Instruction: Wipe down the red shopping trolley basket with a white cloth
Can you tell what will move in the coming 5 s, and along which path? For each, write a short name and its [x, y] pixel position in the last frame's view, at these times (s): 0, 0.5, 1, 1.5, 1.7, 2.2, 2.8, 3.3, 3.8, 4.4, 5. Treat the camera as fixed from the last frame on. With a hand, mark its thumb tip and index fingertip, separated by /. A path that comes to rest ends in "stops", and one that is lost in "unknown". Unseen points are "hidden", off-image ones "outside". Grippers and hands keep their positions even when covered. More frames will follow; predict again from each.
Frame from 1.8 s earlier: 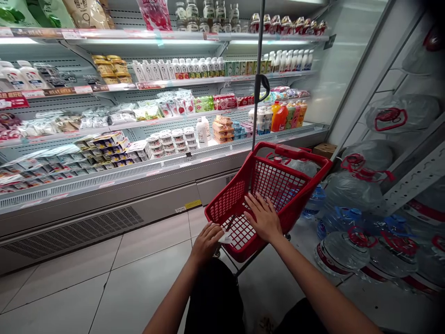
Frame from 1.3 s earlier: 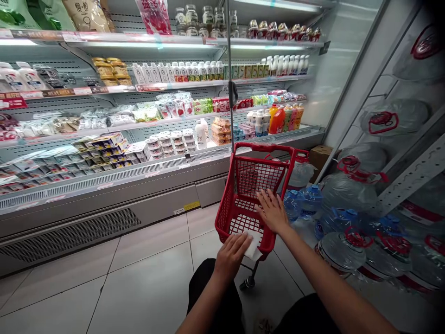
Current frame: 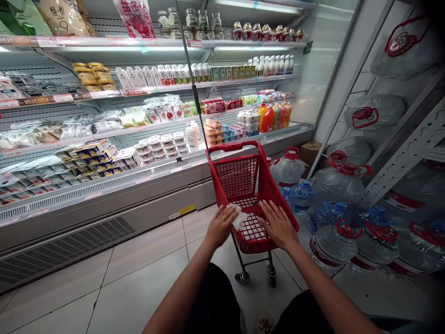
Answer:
red shopping trolley: [249, 197] [253, 195] [253, 195] [250, 194] [251, 195] [257, 195] [256, 197] [256, 197] [259, 198] [256, 195] [249, 194]
white cloth: [238, 217] [262, 245] [254, 228] [252, 212] [253, 214] [241, 197] [251, 210] [253, 209] [228, 196] [251, 207] [261, 214]
left hand: [232, 221]/[239, 213] [249, 242]/[263, 238] [246, 227]/[255, 220] [246, 217]/[255, 210] [244, 218]/[251, 207] [234, 202]/[242, 193] [242, 216]/[252, 205] [243, 218]/[252, 203] [220, 205]/[230, 192] [240, 215]/[251, 203] [252, 222]/[261, 208]
right hand: [259, 219]/[260, 201] [260, 221]/[263, 203] [260, 224]/[260, 205] [274, 217]/[271, 200] [266, 211]/[270, 194] [269, 220]/[274, 200] [276, 212]/[273, 200] [277, 212]/[278, 195] [282, 212]/[282, 195] [271, 219]/[269, 202] [272, 237]/[274, 217]

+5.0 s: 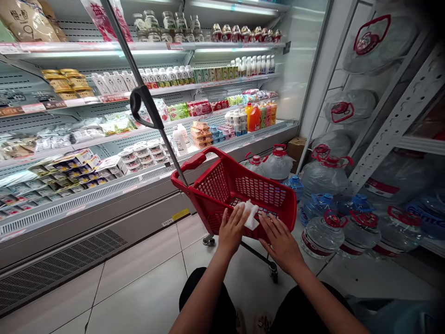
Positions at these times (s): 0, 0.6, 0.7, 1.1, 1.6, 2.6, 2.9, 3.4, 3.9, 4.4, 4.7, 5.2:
red shopping trolley: [238, 197] [228, 194] [227, 193] [225, 192] [226, 194] [228, 198] [231, 196] [232, 198] [233, 201] [227, 205] [219, 210] [217, 216]
white cloth: [250, 215] [235, 208] [241, 215] [230, 212] [223, 215] [220, 231] [230, 234] [208, 237] [225, 231] [210, 226] [234, 218] [253, 210]
left hand: [242, 224]/[250, 210] [230, 219]/[236, 205] [235, 226]/[241, 211] [225, 224]/[231, 210] [219, 224]/[225, 209] [216, 244]/[221, 227] [226, 248]/[230, 230] [206, 251]/[209, 233] [220, 243]/[223, 225] [208, 240]/[212, 221] [232, 232]/[235, 214] [259, 223]/[257, 204]
right hand: [262, 237]/[262, 217] [254, 242]/[253, 220] [252, 242]/[251, 220] [240, 247]/[242, 222] [259, 229]/[256, 211] [248, 241]/[245, 218] [236, 252]/[236, 224] [234, 241]/[233, 217] [234, 246]/[231, 222] [243, 230]/[246, 204] [242, 234]/[241, 208] [255, 225]/[256, 200]

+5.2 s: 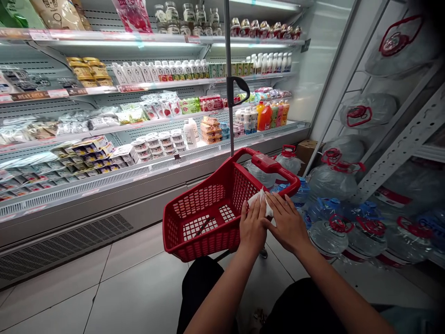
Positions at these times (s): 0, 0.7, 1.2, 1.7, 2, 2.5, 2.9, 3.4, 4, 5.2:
red shopping trolley: [226, 206] [235, 204] [241, 202] [247, 198] [252, 198] [256, 197] [255, 198] [252, 195] [251, 192] [242, 193]
white cloth: [261, 204] [255, 210] [239, 221] [242, 214] [258, 214] [227, 227] [250, 220] [217, 233] [242, 240] [246, 238]
left hand: [266, 217]/[265, 199] [255, 225]/[259, 207] [235, 234]/[243, 217] [242, 225]/[247, 208] [257, 226]/[262, 210] [225, 242]/[233, 221] [246, 232]/[252, 215] [211, 245]/[218, 225] [232, 251]/[242, 233] [238, 251]/[249, 235]
right hand: [262, 217]/[265, 194] [269, 218]/[273, 194] [276, 215]/[281, 192] [254, 228]/[258, 203] [265, 226]/[266, 202] [265, 228]/[270, 203] [267, 225]/[270, 202] [260, 217]/[265, 195] [256, 213]/[262, 195] [252, 225]/[253, 206]

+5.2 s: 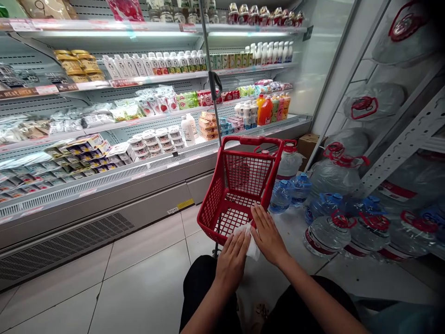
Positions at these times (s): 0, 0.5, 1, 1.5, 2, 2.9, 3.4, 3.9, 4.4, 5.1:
red shopping trolley: [241, 191] [238, 192] [237, 188] [238, 188] [241, 187] [251, 186] [251, 185] [252, 186] [253, 187] [251, 192]
white cloth: [247, 238] [225, 231] [248, 234] [225, 224] [222, 224] [253, 224] [246, 224] [251, 229] [239, 225] [259, 243]
left hand: [239, 251]/[250, 234] [219, 243]/[227, 225] [239, 246]/[246, 226] [223, 242]/[229, 222] [220, 241]/[230, 223] [252, 243]/[258, 226] [241, 238]/[248, 221] [244, 244]/[253, 228] [229, 233]/[237, 222] [250, 254]/[261, 242]
right hand: [253, 224]/[253, 205] [246, 231]/[248, 210] [256, 248]/[255, 224] [261, 245]/[254, 221] [271, 241]/[261, 218] [263, 247]/[258, 222] [263, 251]/[257, 225] [265, 253]/[260, 226] [271, 252]/[261, 229] [287, 249]/[280, 226]

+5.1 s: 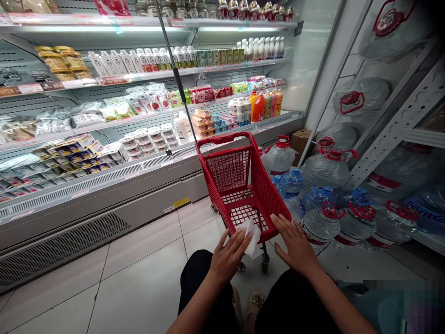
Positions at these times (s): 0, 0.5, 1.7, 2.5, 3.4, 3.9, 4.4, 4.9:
red shopping trolley: [242, 187] [232, 187] [227, 185] [230, 186] [230, 187] [230, 187] [231, 190] [228, 192]
white cloth: [250, 237] [231, 212] [245, 215] [256, 214] [233, 203] [250, 214] [231, 205] [200, 197]
left hand: [241, 247]/[252, 235] [224, 223]/[234, 211] [240, 223]/[247, 211] [249, 227]/[257, 213] [226, 216]/[236, 202] [241, 224]/[250, 211] [226, 216]/[234, 203] [196, 212]/[203, 195]
right hand: [277, 241]/[270, 219] [266, 240]/[259, 217] [260, 235]/[261, 211] [264, 232]/[269, 209] [265, 237]/[264, 213] [264, 241]/[263, 216] [272, 231]/[272, 208] [250, 221]/[248, 200]

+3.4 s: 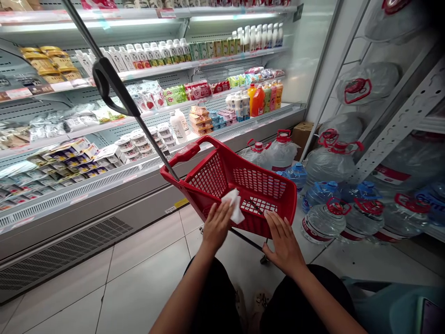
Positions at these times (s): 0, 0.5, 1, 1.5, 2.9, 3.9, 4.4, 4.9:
white cloth: [233, 205] [251, 216] [231, 208] [198, 201] [210, 197] [232, 206] [254, 207] [223, 203]
left hand: [226, 218]/[235, 204] [242, 227]/[251, 213] [226, 219]/[233, 205] [194, 217]/[201, 199] [193, 210]/[196, 190] [203, 215]/[207, 195] [202, 218]/[209, 197] [208, 221]/[214, 199]
right hand: [267, 240]/[265, 214] [267, 244]/[264, 218] [274, 232]/[274, 210] [252, 223]/[248, 201] [211, 212]/[211, 192] [217, 216]/[210, 197] [255, 219]/[244, 203] [227, 219]/[217, 203]

